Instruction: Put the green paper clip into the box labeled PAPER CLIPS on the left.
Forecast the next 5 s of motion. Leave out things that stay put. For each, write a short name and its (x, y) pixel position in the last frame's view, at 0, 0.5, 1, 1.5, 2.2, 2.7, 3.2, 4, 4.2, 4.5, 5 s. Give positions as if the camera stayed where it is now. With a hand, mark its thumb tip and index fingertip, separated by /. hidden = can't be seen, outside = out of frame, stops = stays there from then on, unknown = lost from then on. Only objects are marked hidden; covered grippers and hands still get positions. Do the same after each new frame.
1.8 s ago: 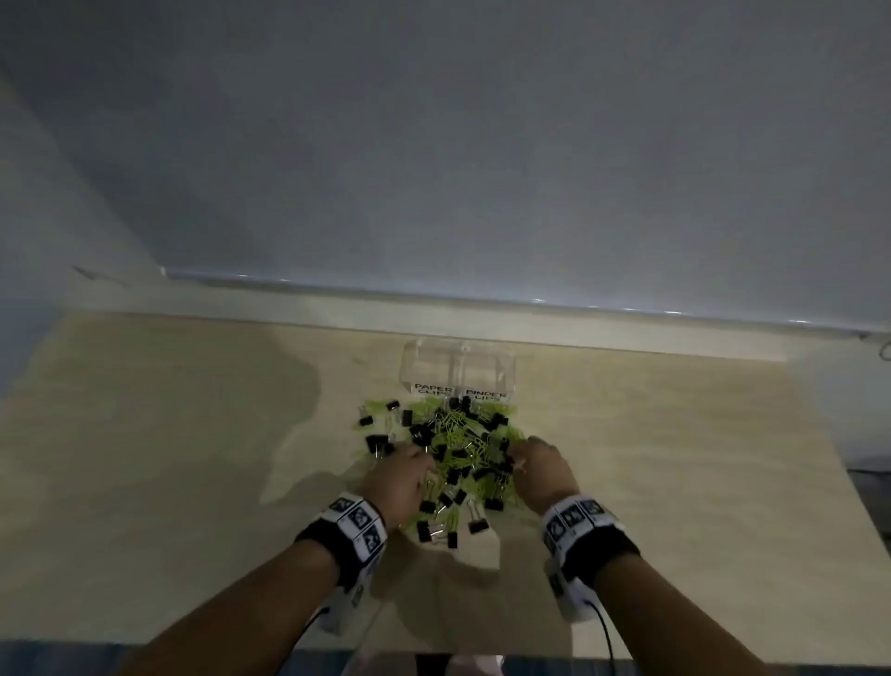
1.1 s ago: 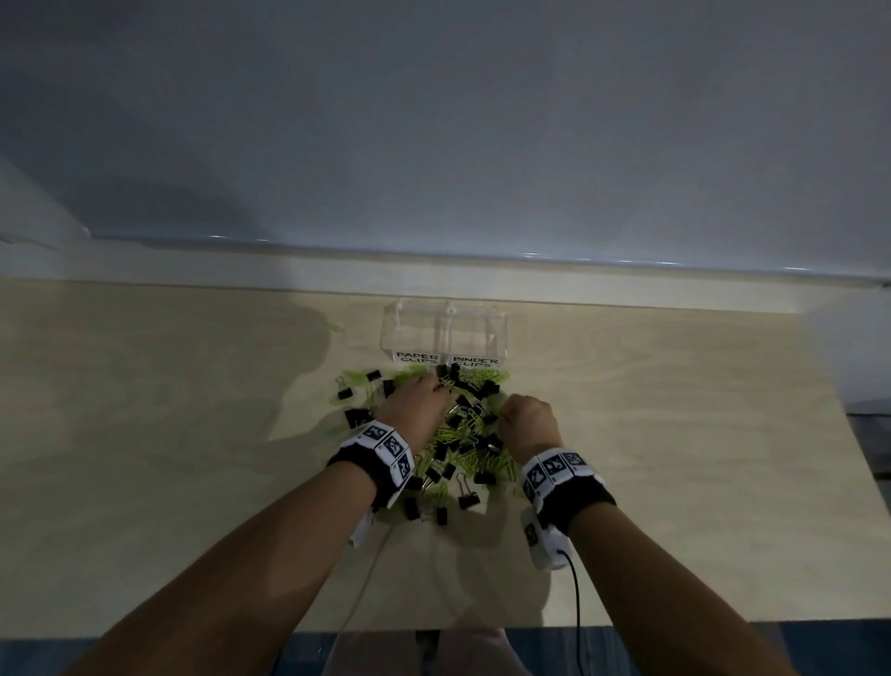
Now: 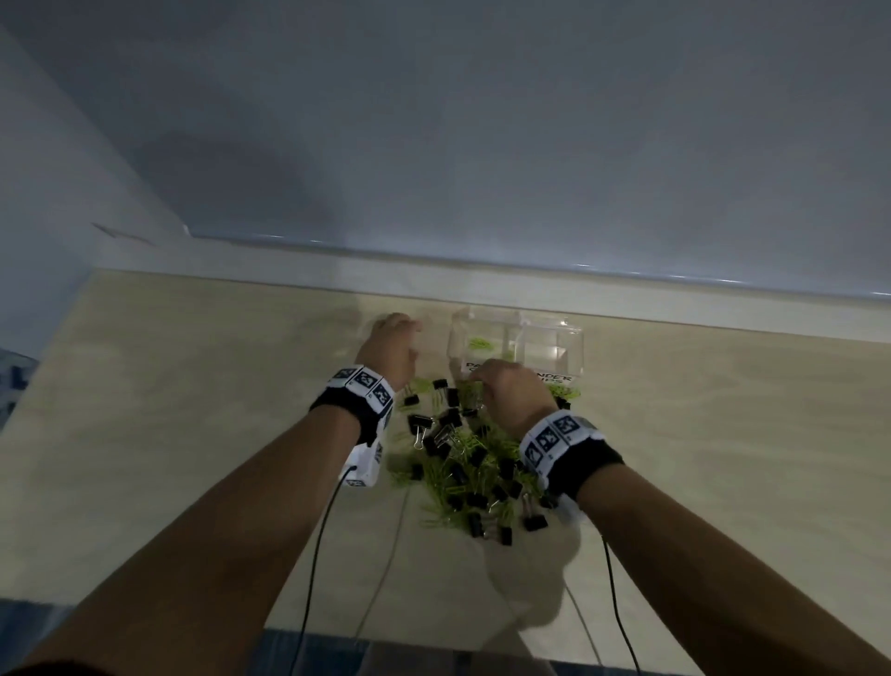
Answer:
left hand: (411, 348)/(419, 327) (439, 402)/(438, 383) (428, 426)/(432, 415) (490, 344)/(488, 339) (450, 444)/(455, 423) (400, 412)/(404, 403) (430, 424)/(431, 417) (459, 402)/(459, 387) (456, 400)/(456, 397) (459, 407)/(458, 401) (459, 402)/(456, 386)
right hand: (487, 388)/(468, 377) (488, 403)/(469, 385) (506, 421)/(493, 414) (526, 360)/(525, 358) (481, 417)/(485, 409) (501, 416)/(496, 397) (477, 425)/(469, 422) (545, 429)/(531, 414) (514, 452)/(492, 425) (514, 451)/(502, 435) (508, 447)/(513, 448)

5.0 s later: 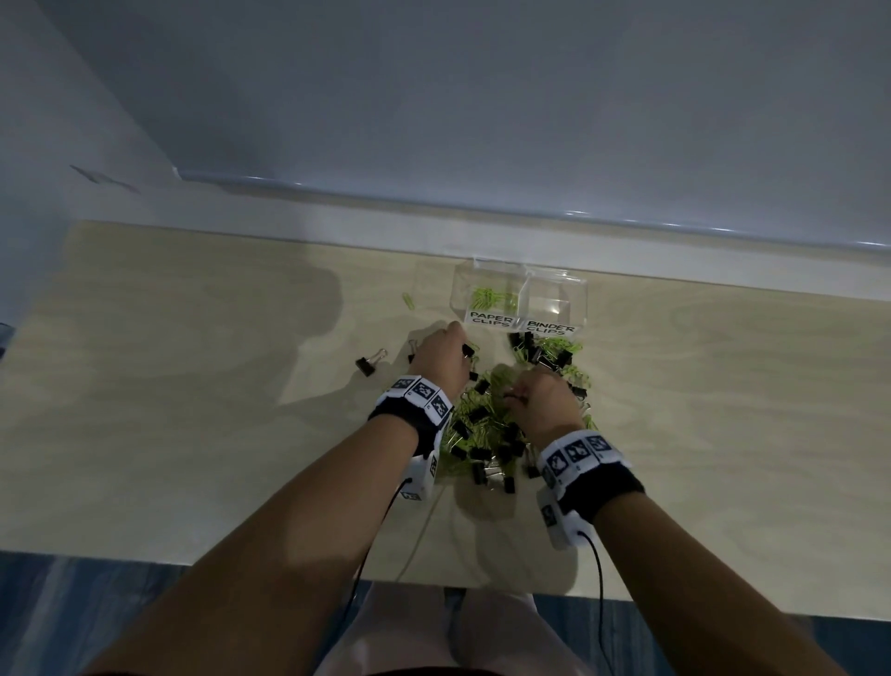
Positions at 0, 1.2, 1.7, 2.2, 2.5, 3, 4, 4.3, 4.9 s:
small black binder clip: (468, 351) (369, 329) stops
left hand: (462, 355)/(459, 340) (450, 380)/(456, 352) (450, 384)/(452, 372) (471, 316)/(471, 308) (484, 283)/(489, 272) (429, 407)/(438, 383) (430, 417)/(416, 408) (418, 414)/(414, 394) (405, 401)/(391, 390)
right hand: (511, 398)/(516, 399) (505, 388)/(498, 363) (499, 391)/(499, 383) (526, 337)/(526, 333) (523, 283)/(510, 276) (483, 393)/(476, 375) (493, 388)/(467, 381) (487, 381)/(486, 366) (437, 419)/(457, 402)

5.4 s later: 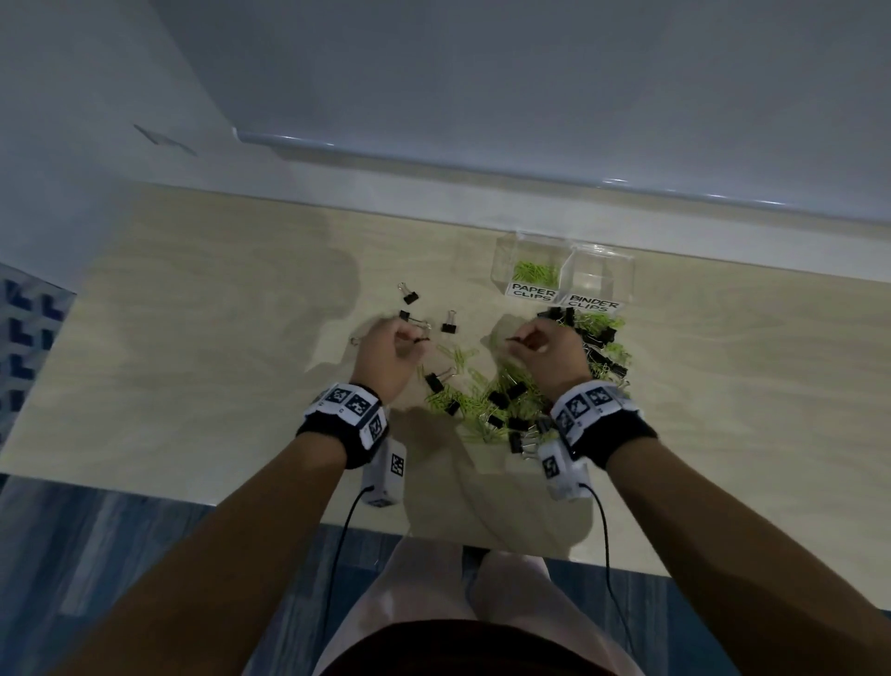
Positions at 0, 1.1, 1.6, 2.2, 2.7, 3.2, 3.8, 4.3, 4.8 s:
small black binder clip: (452, 407) (452, 407) (451, 410) (444, 392) (374, 378) stops
bunch of green paper clips: hidden hidden hidden hidden hidden hidden (534, 365) (571, 249) (540, 271)
left hand: (428, 342)/(417, 340) (404, 340)/(399, 337) (453, 416)/(461, 395) (457, 402)/(457, 383) (385, 380)/(381, 363) (478, 410)/(451, 368) (485, 390)/(489, 377) (538, 272)/(535, 261) (490, 327)/(498, 301)
right hand: (506, 346)/(515, 344) (555, 342)/(565, 337) (500, 413)/(488, 388) (566, 359)/(567, 348) (438, 402)/(425, 361) (509, 364)/(499, 338) (529, 378)/(532, 366) (564, 264)/(571, 254) (552, 313)/(538, 302)

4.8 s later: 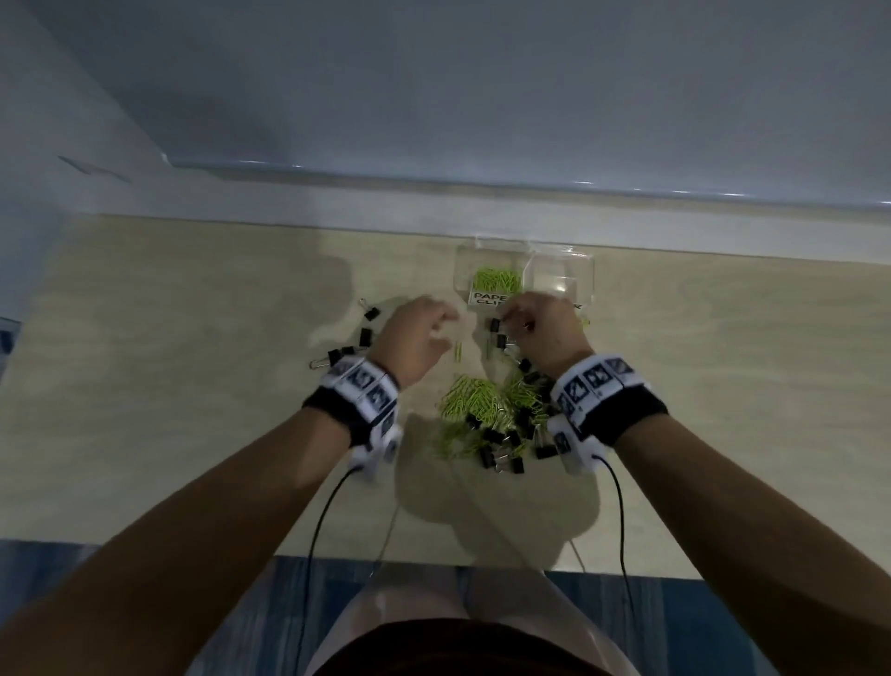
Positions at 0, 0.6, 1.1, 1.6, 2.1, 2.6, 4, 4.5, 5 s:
bunch of green paper clips: hidden (481, 389) (510, 358) (521, 247) (497, 278) hidden hidden hidden hidden
left hand: (451, 341)/(457, 313) (457, 411)/(465, 390) (447, 364)/(450, 351) (495, 266)/(501, 264) (397, 389)/(400, 364) (469, 414)/(456, 399) (394, 352)/(397, 348) (415, 386)/(410, 350) (472, 432)/(454, 418)
right hand: (512, 322)/(497, 312) (502, 402)/(473, 387) (511, 371)/(512, 363) (520, 258)/(523, 249) (474, 355)/(446, 341) (498, 395)/(486, 385) (524, 273)/(523, 271) (471, 360)/(451, 343) (480, 407)/(468, 392)

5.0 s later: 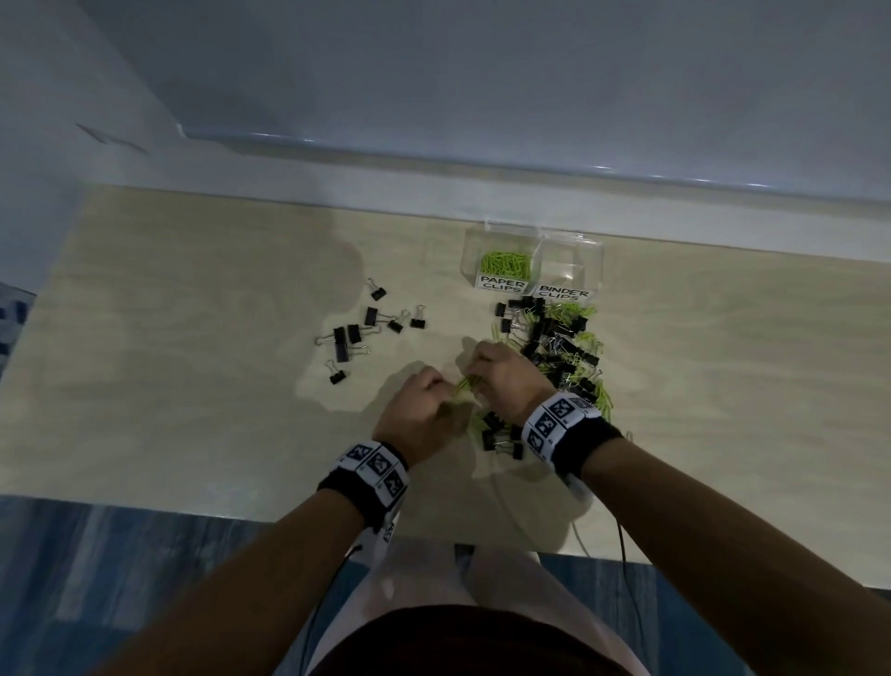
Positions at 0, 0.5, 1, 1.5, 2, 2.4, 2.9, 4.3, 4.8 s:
black binder clip: hidden hidden hidden (489, 420) (441, 367) (427, 348) stops
black binder clip: hidden hidden hidden (537, 418) (589, 410) (662, 392) stops
left hand: (472, 412)/(455, 399) (460, 370)/(465, 371) (499, 248)/(499, 247) (508, 429)/(496, 405) (453, 374)/(447, 350) (491, 451)/(498, 421) (446, 401)/(450, 376) (535, 459)/(517, 445) (482, 467)/(492, 457)
right hand: (481, 389)/(470, 375) (521, 363)/(514, 366) (529, 239)/(523, 235) (532, 421)/(536, 415) (579, 407)/(577, 410) (565, 435)/(566, 437) (539, 455)/(536, 446) (571, 443)/(584, 440) (593, 455)/(595, 445)

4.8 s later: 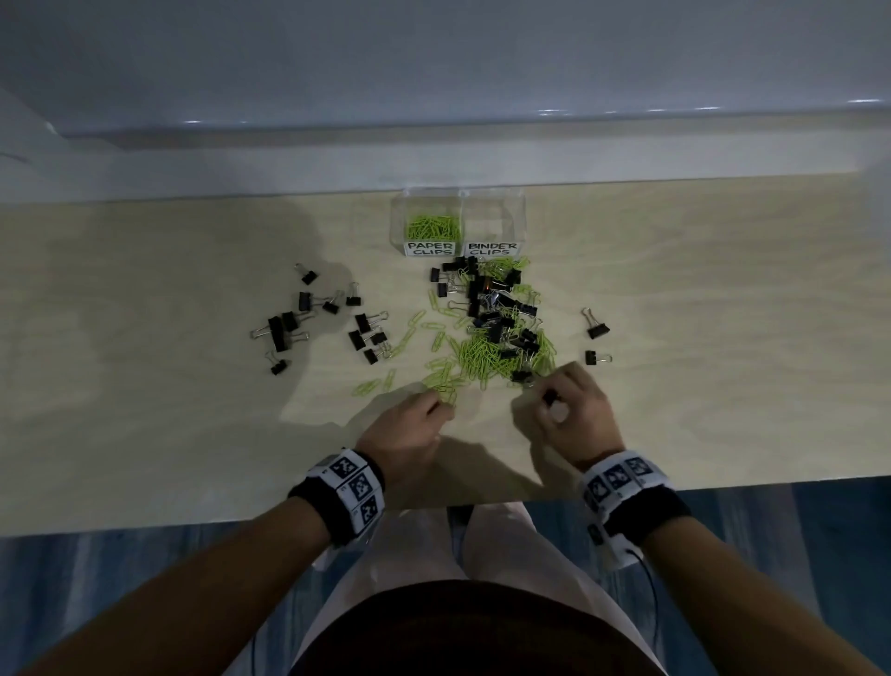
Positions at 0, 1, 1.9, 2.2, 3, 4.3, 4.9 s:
left hand: (434, 431)/(444, 420) (336, 402)/(337, 403) (460, 376)/(453, 342) (472, 363)/(464, 330) (426, 243)/(424, 241) (441, 414)/(423, 341) (445, 361)/(451, 353)
right hand: (540, 401)/(540, 392) (577, 372)/(571, 361) (468, 388)/(492, 360) (493, 365)/(492, 360) (497, 265)/(494, 261) (483, 406)/(512, 363) (495, 377)/(489, 369)

